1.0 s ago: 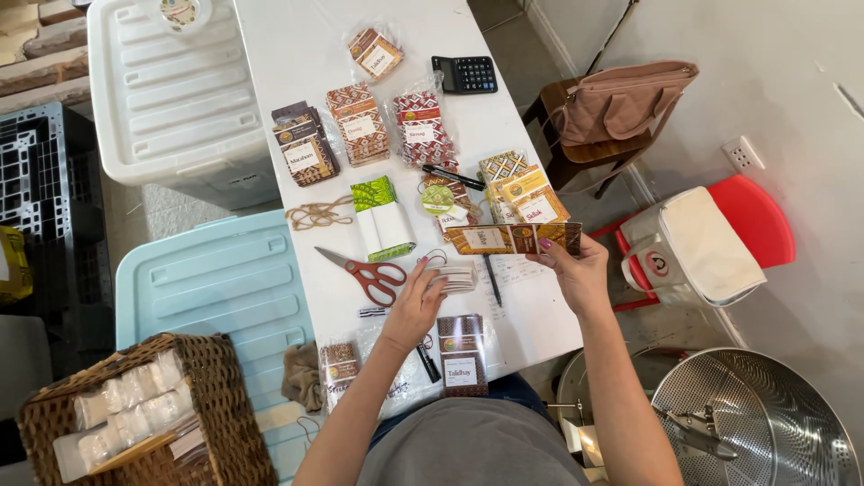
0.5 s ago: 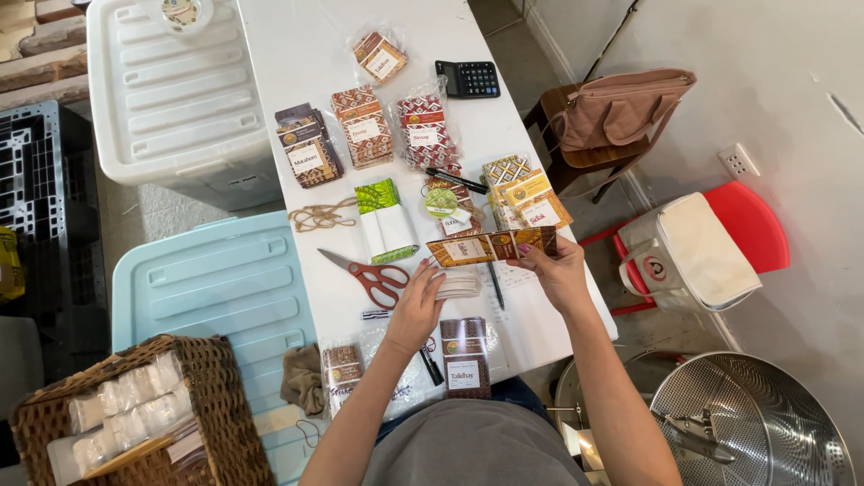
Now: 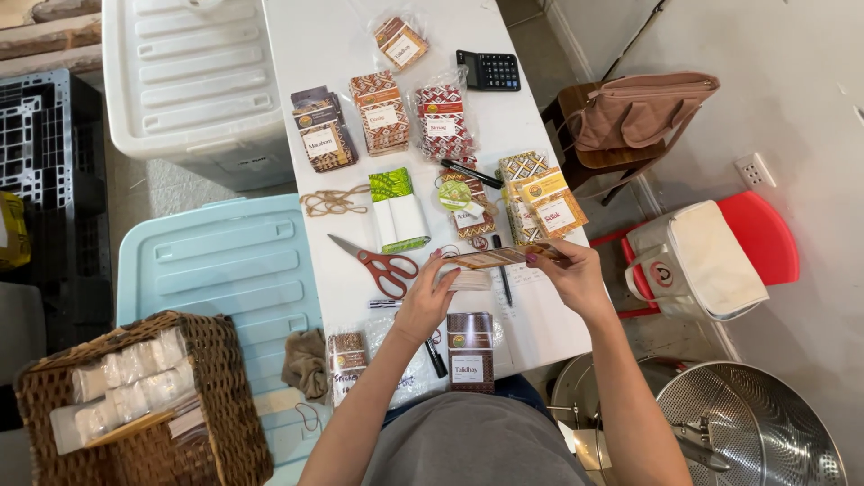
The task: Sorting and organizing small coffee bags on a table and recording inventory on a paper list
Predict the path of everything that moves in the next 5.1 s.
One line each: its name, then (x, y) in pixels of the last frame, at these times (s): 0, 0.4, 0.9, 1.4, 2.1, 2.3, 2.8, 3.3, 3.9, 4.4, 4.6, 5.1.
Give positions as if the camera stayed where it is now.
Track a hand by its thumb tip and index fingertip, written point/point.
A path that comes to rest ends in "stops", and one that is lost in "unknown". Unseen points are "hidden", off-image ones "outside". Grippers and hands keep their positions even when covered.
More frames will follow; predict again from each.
orange and brown coffee bag sleeve: (497, 257) (482, 261) (461, 250) (465, 254) stops
dark brown stack of coffee bags: (470, 352) (470, 352) (470, 352) (470, 352) (467, 353) (466, 354) (464, 331) (415, 278) (398, 275) (401, 290) stops
clear plastic bag with handwriting: (409, 362) (409, 362) (409, 362) (409, 362) (409, 362) (409, 362) (409, 362) (397, 364) (390, 365) (391, 365) stops
left hand: (454, 284)/(457, 267) (453, 283)/(454, 267) (454, 280)/(432, 245) (460, 262)/(447, 236) (441, 333)/(446, 323) (457, 371)/(453, 344) (403, 345)/(411, 327) (385, 334)/(388, 328) (383, 330)/(386, 328) (379, 331)/(380, 325) (373, 336)/(375, 324) (371, 334)/(375, 311)
right hand: (529, 257)/(531, 247) (515, 259)/(503, 250) (466, 257)/(454, 242) (479, 251)/(486, 209) (458, 350)/(491, 311) (454, 350)/(492, 310) (461, 326)/(468, 305) (422, 274)/(434, 258) (409, 272)/(421, 258) (404, 283)/(414, 265) stops

